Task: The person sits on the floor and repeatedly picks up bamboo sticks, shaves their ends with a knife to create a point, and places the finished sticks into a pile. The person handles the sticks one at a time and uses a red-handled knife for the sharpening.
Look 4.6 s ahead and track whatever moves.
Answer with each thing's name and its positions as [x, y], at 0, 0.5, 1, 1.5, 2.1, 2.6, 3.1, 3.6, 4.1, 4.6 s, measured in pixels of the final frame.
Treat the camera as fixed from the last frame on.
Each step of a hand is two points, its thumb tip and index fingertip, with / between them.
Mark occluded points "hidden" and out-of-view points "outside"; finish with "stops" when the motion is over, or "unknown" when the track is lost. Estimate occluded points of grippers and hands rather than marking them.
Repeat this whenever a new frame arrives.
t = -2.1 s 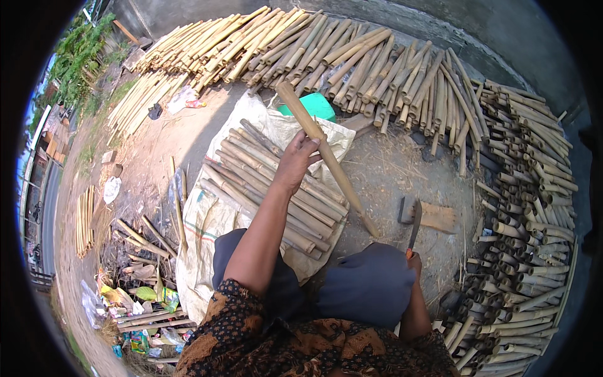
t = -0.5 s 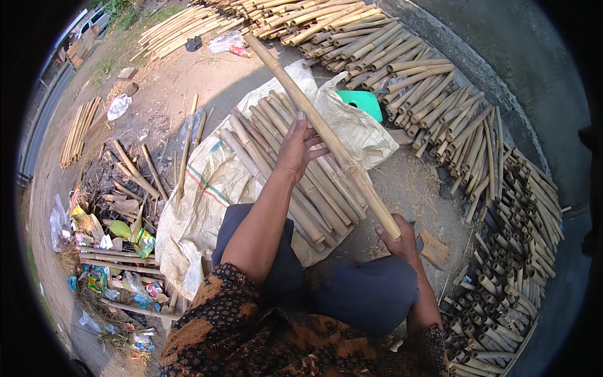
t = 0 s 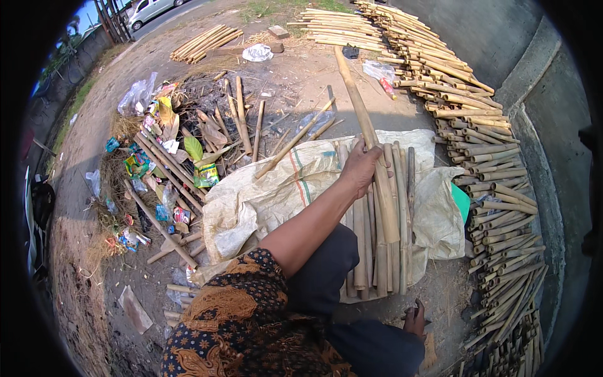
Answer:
tan bamboo stick: [374, 151] [359, 214] [359, 214] hidden hidden hidden hidden hidden hidden hidden
left hand: [380, 148]/[377, 142] [271, 119]/[268, 124] [431, 196]/[426, 196] [392, 194]/[386, 193] [383, 197]/[376, 194] [382, 196]/[377, 193] [385, 202]/[379, 200] stops
right hand: [410, 309]/[418, 301] [397, 312]/[397, 310] [432, 368]/[435, 370] outside outside outside outside outside outside outside

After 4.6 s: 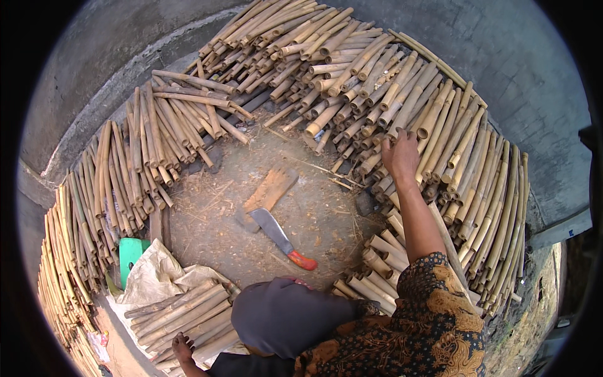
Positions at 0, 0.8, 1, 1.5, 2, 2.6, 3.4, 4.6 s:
red-handled knife: [281, 240] [281, 240] [281, 240] [281, 240] [281, 240] [281, 240] [281, 239] [238, 218]
grey-brown bamboo stick: hidden [372, 76] [372, 76] [372, 76] [376, 73] [369, 84] [213, 248] [172, 248]
grey bamboo stick: [411, 99] [392, 71] [404, 71] [420, 95] stops
left hand: [177, 332]/[181, 334] [183, 340]/[183, 339] [184, 338]/[185, 337] [184, 338]/[186, 339] [185, 337]/[186, 337] [181, 321]/[184, 321] [154, 281]/[164, 284] [96, 286]/[108, 284]
right hand: [386, 139]/[403, 132] [386, 88]/[385, 95] [410, 87]/[403, 92] [351, 101]/[365, 97] [349, 91]/[368, 93] [342, 117]/[340, 122] [293, 261]/[301, 247] [257, 234]/[262, 233]

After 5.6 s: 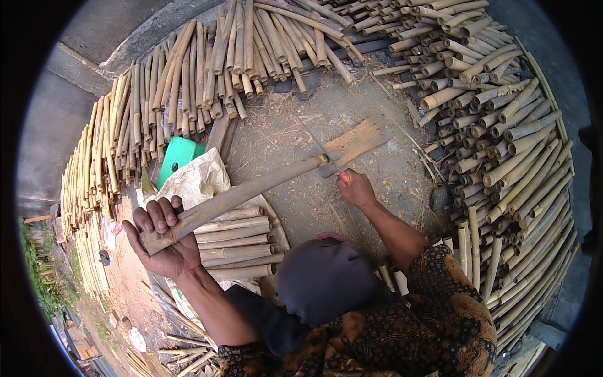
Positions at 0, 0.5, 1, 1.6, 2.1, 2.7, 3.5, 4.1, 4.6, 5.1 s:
red-handled knife: [325, 154] [327, 152] [318, 165] [323, 148] [326, 154] [331, 154] [331, 155] [343, 152] stops
grey-brown bamboo stick: [240, 194] [243, 200] [245, 207] [239, 202] [235, 197] [235, 192] [238, 199] [227, 204] [197, 240] [210, 230]
left hand: [124, 221]/[150, 236] [121, 256]/[156, 245] [119, 255]/[158, 252] [111, 231]/[152, 247] [111, 219]/[146, 233] [111, 214]/[143, 225] [117, 245]/[148, 244] [124, 257]/[148, 232] [137, 293]/[148, 274] [239, 239]/[226, 238]
right hand: [338, 180]/[342, 178] [341, 181]/[346, 180] [341, 190]/[345, 188] [331, 178]/[337, 177] [341, 183]/[345, 184] [336, 179]/[341, 183] [336, 184]/[341, 185] [348, 177]/[356, 157] [279, 227]/[279, 213] [282, 211]/[277, 195]

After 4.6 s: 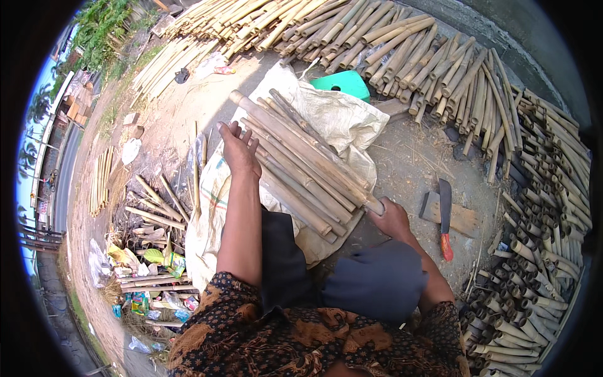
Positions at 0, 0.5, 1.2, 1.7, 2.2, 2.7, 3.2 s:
grey-brown bamboo stick: [306, 151] [322, 157] stops
weathered bamboo stick with dark stains: hidden hidden [554, 275] [536, 280] [533, 197] [383, 151] [405, 161]
left hand: [219, 124]/[239, 124] [323, 185]/[312, 173] [293, 176]/[289, 167] [297, 172]/[291, 167] [345, 151]/[343, 150] [297, 44]/[314, 55] [326, 87]/[352, 99]
right hand: [371, 212]/[378, 204] [384, 205]/[391, 192] [546, 259]/[540, 269] [519, 284]/[516, 274] [472, 235]/[472, 237] [431, 228]/[455, 215] [429, 241]/[437, 241]

